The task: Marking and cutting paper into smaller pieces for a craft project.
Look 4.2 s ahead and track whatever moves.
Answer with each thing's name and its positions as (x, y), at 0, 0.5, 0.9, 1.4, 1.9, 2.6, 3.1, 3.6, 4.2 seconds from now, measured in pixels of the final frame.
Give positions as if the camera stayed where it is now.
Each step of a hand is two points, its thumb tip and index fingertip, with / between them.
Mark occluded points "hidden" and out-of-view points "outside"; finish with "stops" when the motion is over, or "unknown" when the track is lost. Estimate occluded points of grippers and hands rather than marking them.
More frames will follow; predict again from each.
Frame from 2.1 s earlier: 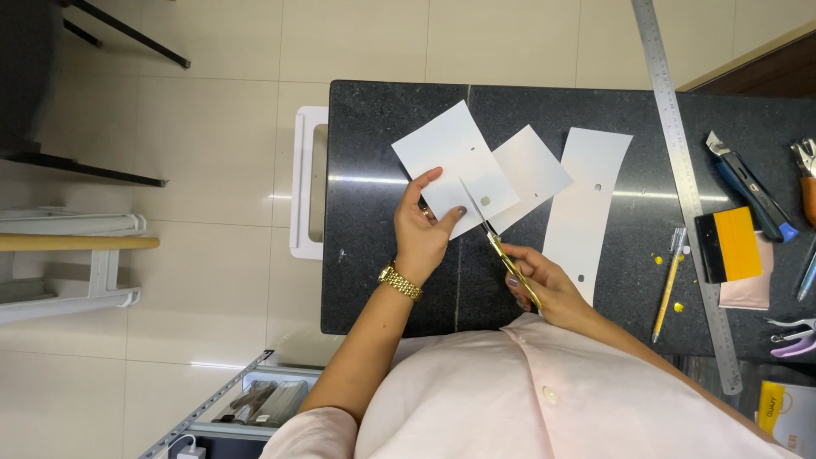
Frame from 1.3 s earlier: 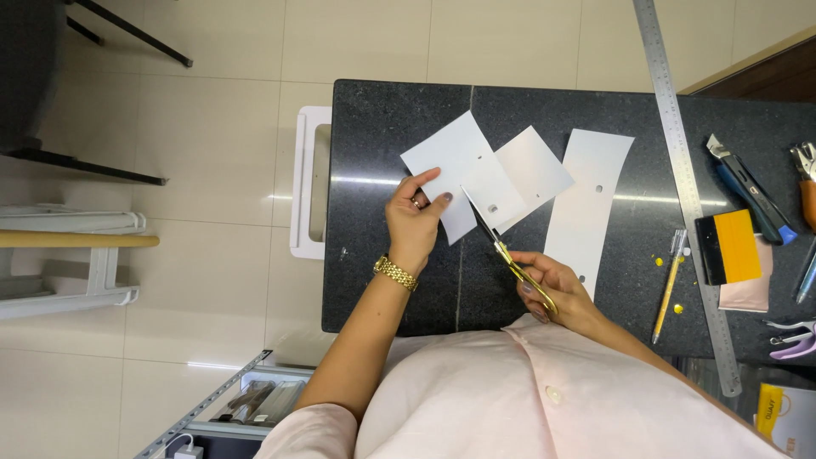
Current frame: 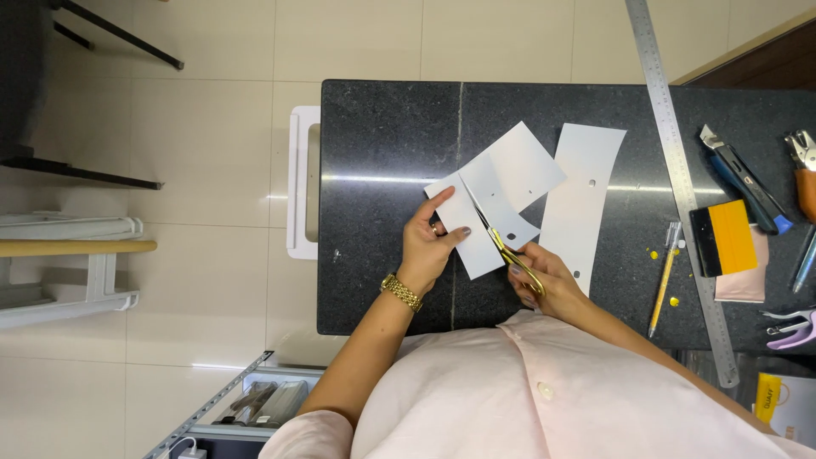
gold-handled scissors: (501, 245) (481, 246) (485, 257) (520, 284) (580, 280) (566, 254) (535, 242) (530, 237) (529, 247)
plain white paper strip: (464, 229) (455, 242) (431, 244) (396, 131) (388, 151) stops
narrow white paper tag with punched hole: (500, 204) (514, 213) (612, 205) stops
white paper piece with corner hole: (523, 166) (523, 166) (523, 166) (523, 166) (508, 150) (491, 102) (504, 144) (499, 147) (495, 157)
left hand: (472, 231)/(453, 189) (461, 242)/(443, 203) (422, 247)/(422, 214) (405, 158)/(412, 133) (551, 179)/(569, 186) (467, 161)/(457, 124) (495, 198)/(487, 168) (493, 202)/(484, 172) (482, 177)/(472, 150)
right hand: (512, 269)/(504, 252) (488, 275)/(491, 283) (497, 289)/(494, 277) (548, 320)/(526, 291) (600, 321)/(583, 289) (573, 299)/(565, 268) (548, 279)/(533, 249) (537, 276)/(529, 247) (535, 289)/(529, 256)

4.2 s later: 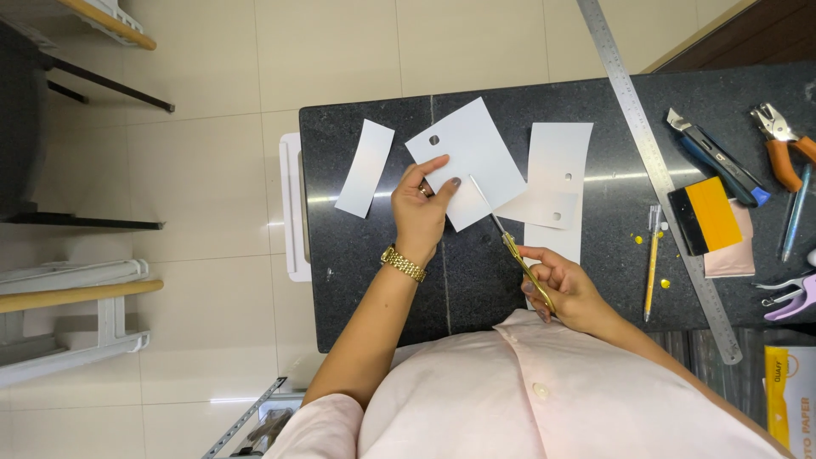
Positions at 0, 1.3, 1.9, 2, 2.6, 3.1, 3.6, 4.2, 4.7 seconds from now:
gold-handled scissors: (511, 245) (511, 241) (514, 239) (514, 240) (611, 229) (616, 243) stops
plain white paper strip: (366, 168) (366, 168) (366, 168) (366, 168) (366, 168) (366, 168) (363, 166) (495, 174) outside
white paper piece with corner hole: (467, 162) (486, 198) (491, 216) (490, 218) (436, 170) stops
plain white paper rectangle: hidden hidden (524, 201) (528, 202) (530, 202) (555, 230) (514, 216) (490, 153) outside
left hand: (457, 182)/(443, 158) (484, 213)/(466, 172) (497, 224)/(484, 189) (495, 226)/(482, 191) (488, 194)/(484, 159) (551, 203)/(569, 194) (379, 201)/(332, 173) (475, 213)/(469, 200) (468, 219)/(465, 204)
right hand: (523, 285)/(514, 253) (520, 274)/(513, 249) (512, 267)/(511, 245) (514, 270)/(513, 247) (599, 263)/(621, 235) (618, 273)/(619, 249) (526, 228)/(527, 217) (493, 185)/(497, 165) outside

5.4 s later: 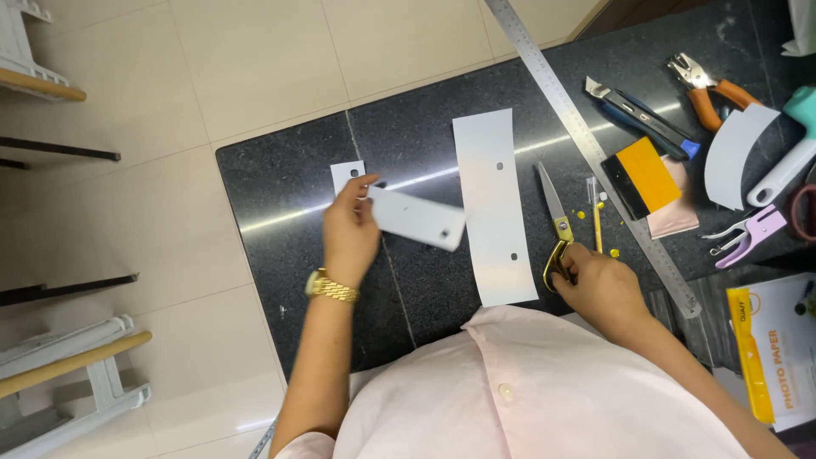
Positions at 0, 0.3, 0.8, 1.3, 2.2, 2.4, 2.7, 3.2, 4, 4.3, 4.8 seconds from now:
gold-handled scissors: (561, 229) (565, 230) (580, 263) (514, 277) (479, 236) (480, 239) (487, 244) (490, 235) (648, 146) (661, 150) (655, 155)
narrow white paper tag with punched hole: (416, 218) (405, 244) (405, 244) (405, 244) (405, 244) (405, 244) (405, 244) (405, 244) (405, 244) (426, 234) (395, 235)
wide white punched paper: (495, 208) (495, 208) (502, 215) (445, 146) (450, 173) (449, 179) (414, 215) (428, 233) (357, 190) (324, 187) (324, 187)
white paper rectangle with one hole: hidden hidden hidden hidden hidden hidden (499, 160) (515, 180) stops
yellow pen-style craft knife: (595, 219) (595, 219) (595, 219) (595, 219) (595, 219) (595, 219) (595, 219) (595, 219) (595, 219) (595, 219) (604, 233)
left hand: (368, 206)/(380, 179) (401, 168)/(394, 132) (464, 153)/(461, 134) (375, 186)/(366, 179) (393, 203)/(388, 201) (396, 205)/(388, 201) (407, 209)/(397, 202) (417, 218)/(404, 214) (347, 196)/(308, 170) (449, 224)/(426, 172) (411, 211)/(414, 176)
right hand: (558, 282)/(571, 270) (562, 282)/(570, 268) (584, 302)/(578, 296) (535, 308)/(533, 315) (490, 266)/(494, 279) (490, 277)/(495, 284) (497, 284)/(501, 288) (502, 261)/(497, 271) (648, 191)/(655, 188) (652, 192)/(664, 190) (592, 259)/(612, 269)

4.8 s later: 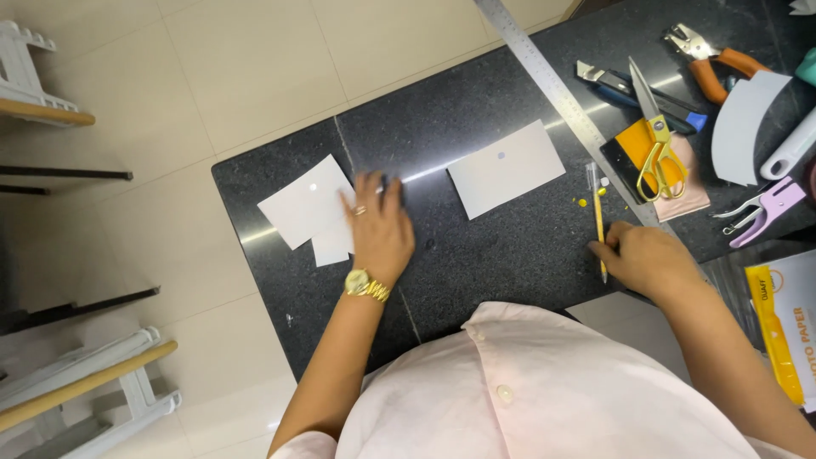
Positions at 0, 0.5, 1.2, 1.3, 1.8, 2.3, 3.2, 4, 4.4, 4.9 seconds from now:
narrow white paper tag with punched hole: (389, 238) (362, 240) stops
white paper rectangle with one hole: (506, 170) (450, 168) (442, 184) (445, 183) (442, 184) stops
yellow pen-style craft knife: (598, 222) (634, 197) (577, 212) (561, 190) (473, 150) (557, 187) (534, 267) (511, 278) (524, 283) (523, 281)
left hand: (403, 212)/(403, 177) (452, 220)/(449, 217) (463, 237)/(460, 228) (462, 237)/(460, 229) (461, 237)/(459, 228) (477, 231)/(470, 216) (458, 235)/(468, 230) stops
right hand: (595, 246)/(617, 254) (600, 216)/(612, 220) (530, 168)/(518, 166) (523, 147)/(506, 147) (446, 142)/(444, 129) (514, 154)/(498, 150) (486, 240)/(491, 247) (483, 248)/(492, 258) stops

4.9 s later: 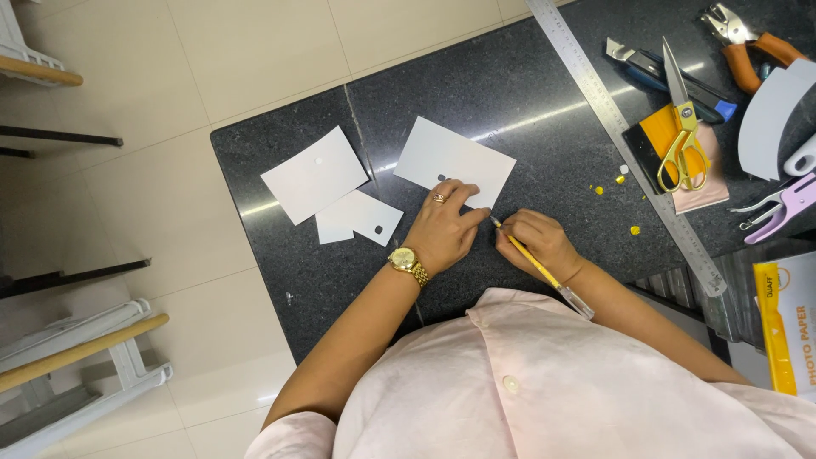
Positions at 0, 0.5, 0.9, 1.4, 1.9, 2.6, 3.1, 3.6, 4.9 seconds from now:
yellow pen-style craft knife: (539, 266) (542, 265) (539, 265) (525, 267) (552, 243) (563, 195) (584, 145) stops
left hand: (472, 220)/(483, 214) (473, 220)/(483, 214) (473, 219)/(484, 213) (474, 221)/(484, 214) (475, 220)/(484, 216) (484, 211)/(483, 211) (481, 199)/(481, 199) (475, 195)/(480, 193) (482, 204)/(457, 154)
right hand: (497, 227)/(502, 237) (497, 226)/(503, 236) (495, 227)/(503, 236) (496, 232)/(504, 241) (504, 220)/(507, 223) (529, 192)/(527, 205) (576, 176)/(584, 158) (494, 200)/(486, 187) (488, 204)/(484, 193)

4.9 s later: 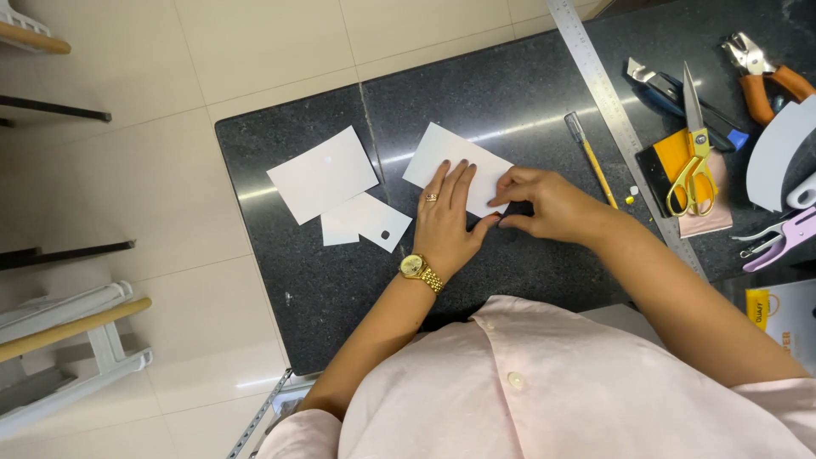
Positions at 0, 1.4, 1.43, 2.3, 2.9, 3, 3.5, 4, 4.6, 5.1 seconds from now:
right hand: (499, 220)/(496, 209) (488, 177)/(492, 175) (488, 176)/(492, 174) (477, 218)/(473, 202) (500, 223)/(494, 204) (499, 223)/(494, 204) (496, 218)/(497, 214) (496, 181)/(497, 180) (494, 179)/(497, 176) (487, 183)/(487, 178)

